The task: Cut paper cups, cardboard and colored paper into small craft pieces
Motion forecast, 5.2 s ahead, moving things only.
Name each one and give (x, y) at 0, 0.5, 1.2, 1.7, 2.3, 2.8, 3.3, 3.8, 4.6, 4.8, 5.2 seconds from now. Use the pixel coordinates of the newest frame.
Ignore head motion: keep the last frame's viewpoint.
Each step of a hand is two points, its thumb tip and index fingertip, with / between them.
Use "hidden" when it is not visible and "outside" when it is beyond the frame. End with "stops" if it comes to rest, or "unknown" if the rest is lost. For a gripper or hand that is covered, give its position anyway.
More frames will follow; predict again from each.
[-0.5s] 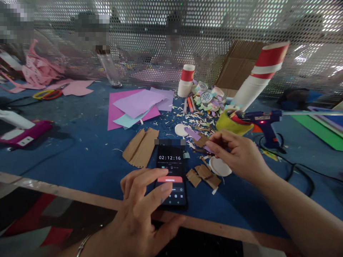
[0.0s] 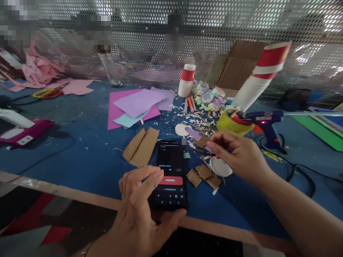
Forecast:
left hand: (174, 201)/(160, 172) (175, 203)/(155, 159) (173, 186)/(173, 143) (176, 183)/(174, 144) (177, 184)/(174, 145) (175, 182)/(173, 142) (175, 184)/(175, 148) (177, 183)/(172, 142) (177, 186)/(175, 143) stops

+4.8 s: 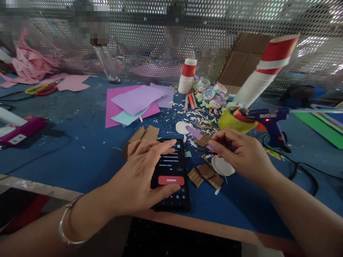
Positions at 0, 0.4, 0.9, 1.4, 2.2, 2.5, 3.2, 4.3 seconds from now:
left hand: (179, 186)/(174, 142) (177, 187)/(176, 142) (177, 191)/(178, 147) (176, 188)/(177, 146) (183, 214)/(190, 167) (184, 216)/(192, 170) (176, 202)/(158, 167) (167, 201)/(145, 162)

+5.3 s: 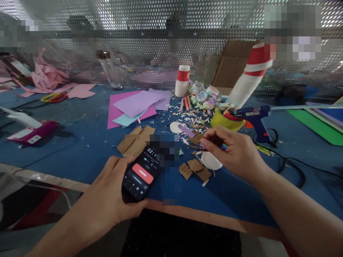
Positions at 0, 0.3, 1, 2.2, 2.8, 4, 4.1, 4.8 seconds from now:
black smartphone: (145, 168) (146, 167) (165, 172) stops
left hand: (143, 192)/(137, 160) (144, 192)/(141, 158) (169, 174)/(158, 133) (139, 186)/(149, 168) (140, 202)/(151, 167) (139, 205)/(150, 168) (137, 210)/(156, 181) (150, 201)/(158, 159)

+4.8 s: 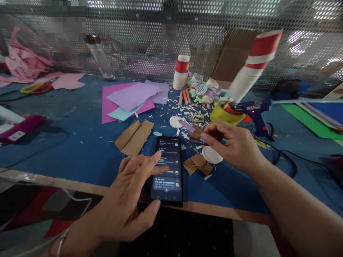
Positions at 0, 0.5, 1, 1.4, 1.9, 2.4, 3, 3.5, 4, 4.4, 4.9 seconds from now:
left hand: (153, 198)/(160, 155) (150, 197)/(156, 154) (146, 205)/(158, 167) (144, 207)/(159, 173) (144, 205)/(151, 167) (145, 205)/(154, 167) (145, 207)/(164, 177) (143, 200)/(151, 166) (147, 197)/(150, 157) (150, 201)/(152, 157) (149, 202)/(160, 165)

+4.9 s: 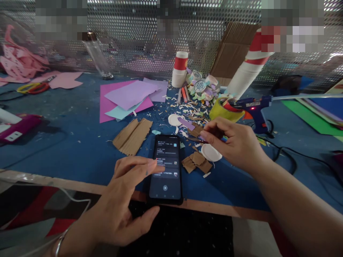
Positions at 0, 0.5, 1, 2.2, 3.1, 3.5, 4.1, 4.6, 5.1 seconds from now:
left hand: (148, 201)/(157, 164) (148, 212)/(172, 189) (152, 207)/(170, 186) (149, 201)/(156, 167) (135, 148)/(134, 131) (170, 121)/(175, 99) (195, 133)/(202, 113) (196, 131)/(202, 113) (199, 130)/(203, 115)

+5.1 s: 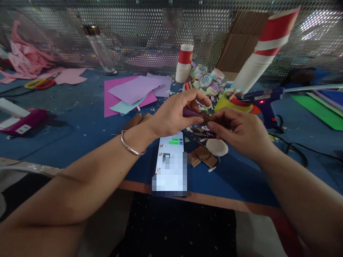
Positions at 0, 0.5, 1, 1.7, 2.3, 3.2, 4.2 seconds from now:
left hand: (204, 123)/(209, 107) (203, 123)/(205, 106) (202, 122)/(206, 106) (205, 129)/(201, 124) (202, 128)/(200, 124) (205, 127)/(202, 124) (204, 126)/(200, 121)

